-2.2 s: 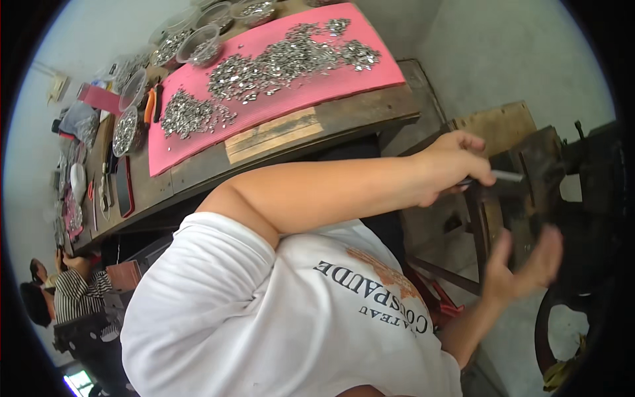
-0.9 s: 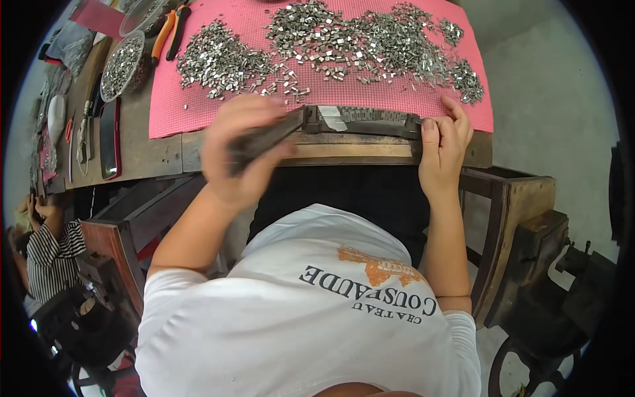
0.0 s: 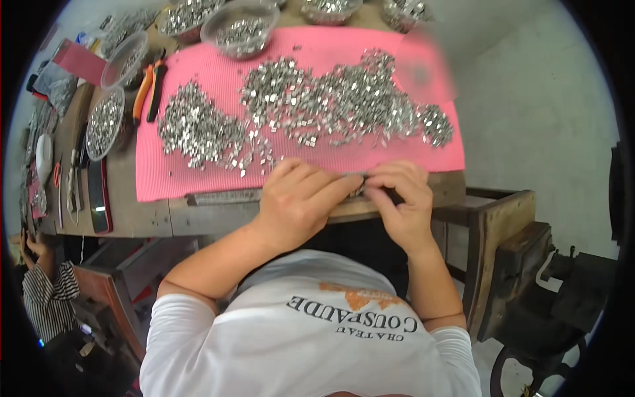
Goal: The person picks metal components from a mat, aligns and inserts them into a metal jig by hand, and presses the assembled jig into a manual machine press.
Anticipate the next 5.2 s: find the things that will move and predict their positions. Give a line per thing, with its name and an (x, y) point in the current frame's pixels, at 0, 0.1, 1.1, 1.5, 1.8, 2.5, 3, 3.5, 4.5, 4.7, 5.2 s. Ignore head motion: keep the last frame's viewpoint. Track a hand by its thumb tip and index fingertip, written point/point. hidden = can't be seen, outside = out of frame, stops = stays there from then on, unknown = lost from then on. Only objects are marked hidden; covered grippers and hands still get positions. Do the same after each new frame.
hinged dark metal jig: (322, 192) (326, 193) (338, 191) (339, 189) (327, 189) stops
left hand: (332, 195)/(351, 182) (332, 191)/(352, 176) (338, 195)/(354, 173) (341, 193)/(357, 173) (343, 249)/(356, 247) (219, 370)/outside outside (349, 185)/(354, 162) (361, 45)/(355, 40) (365, 49)/(360, 46) (381, 59)/(372, 56)
right hand: (368, 193)/(373, 184) (372, 186)/(378, 177) (564, 274)/(564, 260) (526, 340)/(507, 333) (529, 282)/(526, 280) (440, 115)/(440, 110) (417, 83)/(416, 79) (409, 77)/(411, 75) (439, 147)/(443, 141) (434, 151)/(438, 148) (434, 149)/(435, 144)

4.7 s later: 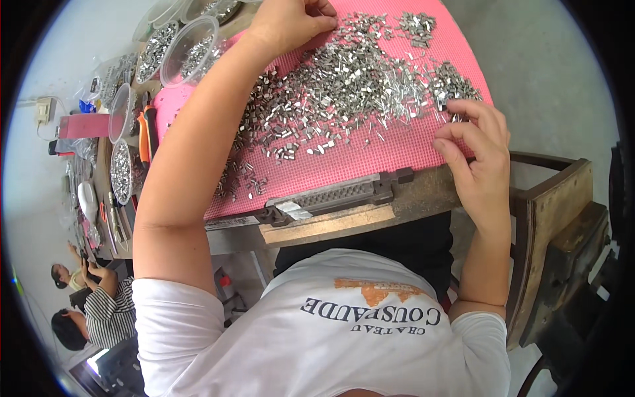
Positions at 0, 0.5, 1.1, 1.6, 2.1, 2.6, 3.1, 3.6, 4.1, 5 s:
left hand: (329, 22)/(325, 20) (337, 33)/(328, 32) (340, 205)/(338, 202) (343, 204)/(350, 199) (305, 173)/(303, 161) (322, 37)/(312, 30) (316, 29)/(311, 25) (316, 51)/(313, 46) (304, 169)/(304, 167) (306, 187)/(304, 180)
right hand: (443, 142)/(447, 136) (443, 137)/(444, 130) (376, 195)/(375, 192) (375, 201)/(367, 195) (380, 172)/(374, 166) (352, 26)/(352, 23) (338, 22)/(341, 22) (351, 46)/(345, 37) (382, 202)/(381, 200) (355, 208)/(349, 207)

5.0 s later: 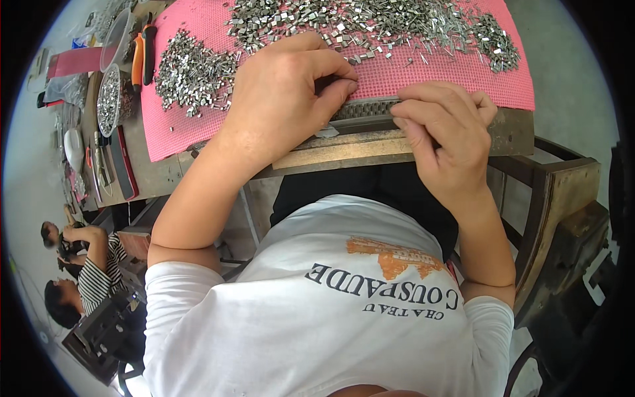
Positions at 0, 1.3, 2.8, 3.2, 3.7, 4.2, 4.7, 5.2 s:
hinged dark metal jig: (357, 115) (360, 116) (347, 124) stops
small silver metal link: hidden hidden hidden hidden (165, 125) (215, 109) (371, 120) hidden
left hand: (347, 85)/(345, 77) (349, 120)/(366, 81) (156, 159)/(157, 153) (166, 132)/(163, 123) (166, 129)/(163, 123) (203, 134)/(199, 126) (310, 129)/(304, 122) (317, 131)/(318, 126)
right hand: (405, 119)/(404, 112) (402, 105)/(398, 99) (178, 133)/(174, 131) (176, 130)/(177, 125) (166, 125)/(167, 120) (214, 117)/(214, 102) (375, 120)/(376, 115) (348, 131)/(344, 127)

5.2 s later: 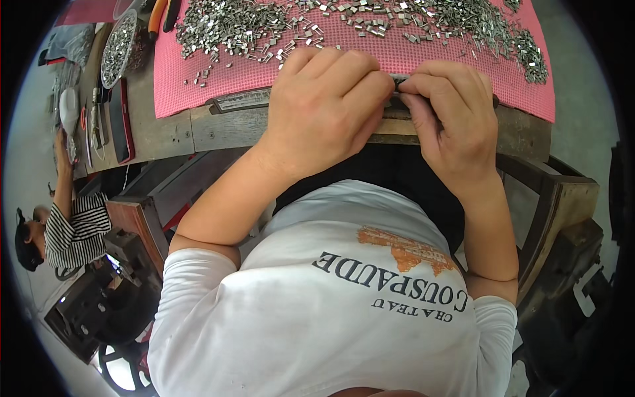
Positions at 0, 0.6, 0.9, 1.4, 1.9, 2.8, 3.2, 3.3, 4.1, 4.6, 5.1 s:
hinged dark metal jig: (382, 97) (382, 97) (382, 97) (414, 98) (409, 96) (394, 97) stops
left hand: (372, 93)/(379, 85) (367, 91)/(373, 78) (371, 89)/(382, 75) (294, 96)/(306, 79) (174, 96)/(168, 83) (181, 91)/(173, 92) (184, 91)/(177, 87) (185, 89)/(178, 84) (348, 74)/(346, 67) (401, 89)/(412, 78) (390, 88)/(405, 75)
right hand: (409, 97)/(413, 90) (415, 99)/(413, 89) (421, 94)/(423, 84) (414, 104)/(410, 93) (376, 100)/(365, 91) (304, 78)/(297, 71) (288, 72)/(291, 69) (291, 69)/(295, 67) (462, 98)/(459, 86) (441, 94)/(444, 70) (439, 91)/(431, 71)

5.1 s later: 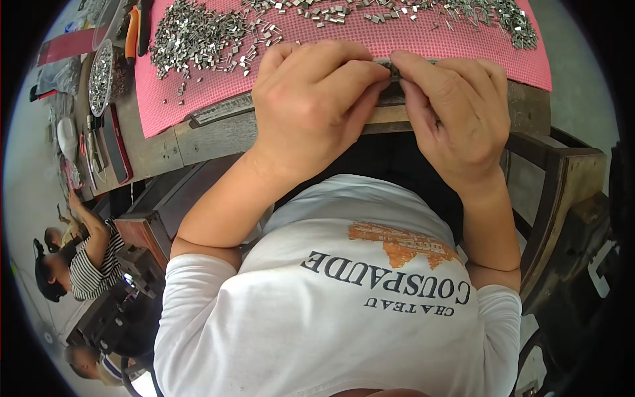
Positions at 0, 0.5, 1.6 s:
hinged dark metal jig: (382, 84) (391, 85) (369, 81)
left hand: (364, 83)/(376, 68) (213, 91)/(194, 67) (254, 56)/(254, 50)
right hand: (417, 79)/(402, 60) (421, 91)/(415, 72) (472, 68)/(475, 57)

